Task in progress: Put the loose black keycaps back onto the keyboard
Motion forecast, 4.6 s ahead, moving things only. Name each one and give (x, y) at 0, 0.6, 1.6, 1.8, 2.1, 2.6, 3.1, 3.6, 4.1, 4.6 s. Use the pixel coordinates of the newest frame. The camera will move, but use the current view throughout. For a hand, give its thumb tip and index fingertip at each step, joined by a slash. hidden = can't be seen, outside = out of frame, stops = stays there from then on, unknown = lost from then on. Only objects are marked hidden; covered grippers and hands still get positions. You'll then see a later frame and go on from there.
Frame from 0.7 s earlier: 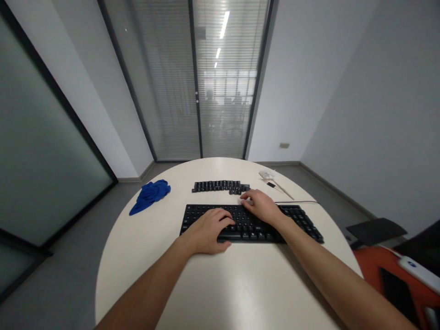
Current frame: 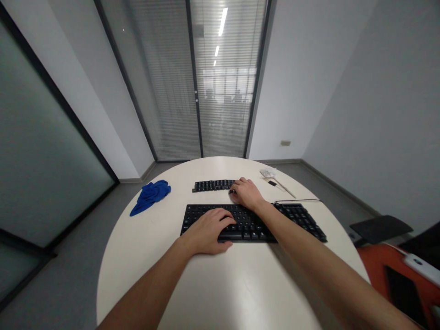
black keycap: (232, 192) (242, 214) (241, 220) (241, 220) (241, 221) (241, 221) (241, 221) (241, 221) hidden hidden
right hand: (233, 193)/(232, 192) (245, 217)/(240, 213) (243, 223)/(237, 222) (245, 220)/(238, 219) (244, 214)/(239, 206) (240, 216)/(241, 204) (239, 219)/(240, 204) (242, 210)/(241, 204) (243, 198)/(242, 194) (238, 193)/(237, 190)

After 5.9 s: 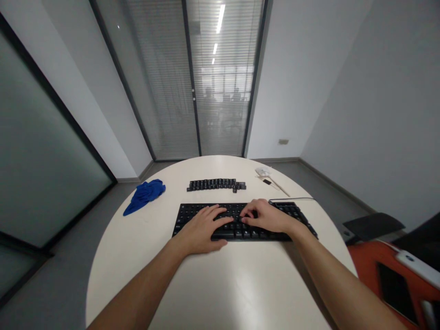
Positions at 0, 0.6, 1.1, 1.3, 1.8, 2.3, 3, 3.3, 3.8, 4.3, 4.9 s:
black keycap: (235, 191) (235, 191) (235, 191) (235, 191) (235, 191) (235, 191) (235, 191) (235, 191) (235, 191) (238, 192) (240, 216)
left hand: (223, 243)/(233, 221) (227, 243)/(238, 219) stops
right hand: (243, 220)/(242, 219) (244, 222)/(242, 221) (244, 222)/(241, 221) (245, 223)/(240, 220) (244, 219)/(237, 218) (239, 215)/(239, 203) (239, 214)/(238, 203) (241, 201)/(240, 199) (238, 195)/(236, 190) (239, 194)/(239, 192) (242, 218)/(241, 217)

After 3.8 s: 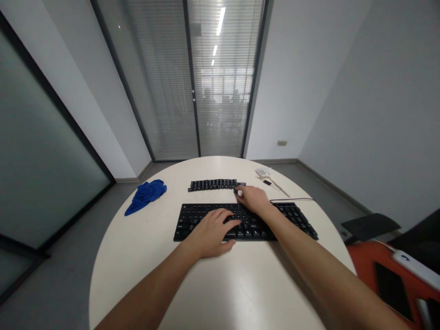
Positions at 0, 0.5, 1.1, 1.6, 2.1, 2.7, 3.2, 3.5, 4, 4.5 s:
black keycap: (236, 192) (238, 193) (242, 216) (240, 217) stops
right hand: (238, 196)/(237, 190) (240, 194)/(239, 192) (243, 218)/(242, 218) (242, 221)/(240, 219) (243, 222)/(240, 219) (243, 222)/(240, 219) (240, 213)/(237, 208) (239, 216)/(238, 205) stops

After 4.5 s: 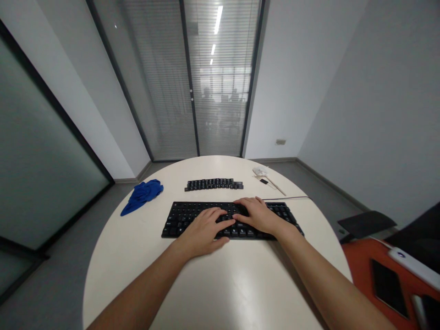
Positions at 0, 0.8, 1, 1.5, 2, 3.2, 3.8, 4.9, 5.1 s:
black keycap: (241, 187) (241, 187) (241, 187) (242, 188) (241, 194) (243, 211) stops
right hand: (235, 216)/(234, 205) (244, 198)/(244, 193) (244, 194)/(243, 187) (243, 191)/(243, 187) (242, 193)/(242, 193) (244, 213)/(240, 213) (245, 211)/(240, 210) (245, 212)/(243, 202) (246, 212)/(243, 203)

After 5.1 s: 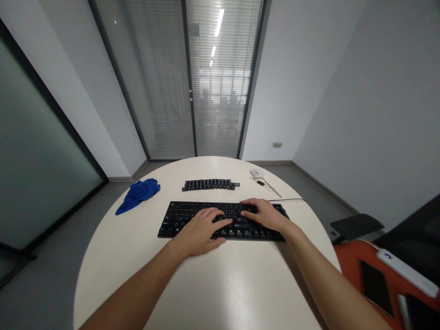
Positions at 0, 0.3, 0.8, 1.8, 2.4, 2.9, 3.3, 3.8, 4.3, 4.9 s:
black keycap: (233, 188) (233, 188) (233, 188) (234, 198) (235, 208) (235, 214) stops
right hand: (242, 212)/(240, 204) (241, 207)/(240, 205) (239, 196)/(238, 190) (234, 201)/(235, 199) (237, 210)/(233, 208) (235, 216)/(234, 213) (237, 215)/(233, 214) (238, 215)/(237, 216) (241, 217)/(236, 219) (241, 218)/(238, 222)

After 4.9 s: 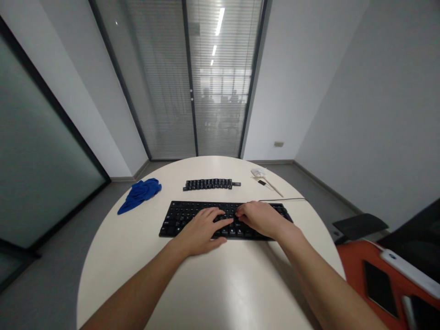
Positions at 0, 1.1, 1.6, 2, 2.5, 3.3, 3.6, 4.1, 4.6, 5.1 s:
black keycap: (230, 187) (230, 187) (232, 189) (230, 200) (231, 211) stops
right hand: (243, 217)/(239, 222) (234, 197)/(232, 188) (234, 193)/(234, 189) (231, 201)/(230, 201) (232, 213)/(230, 211) (233, 211)/(231, 213) (233, 211)/(230, 209) (230, 210)/(229, 202) stops

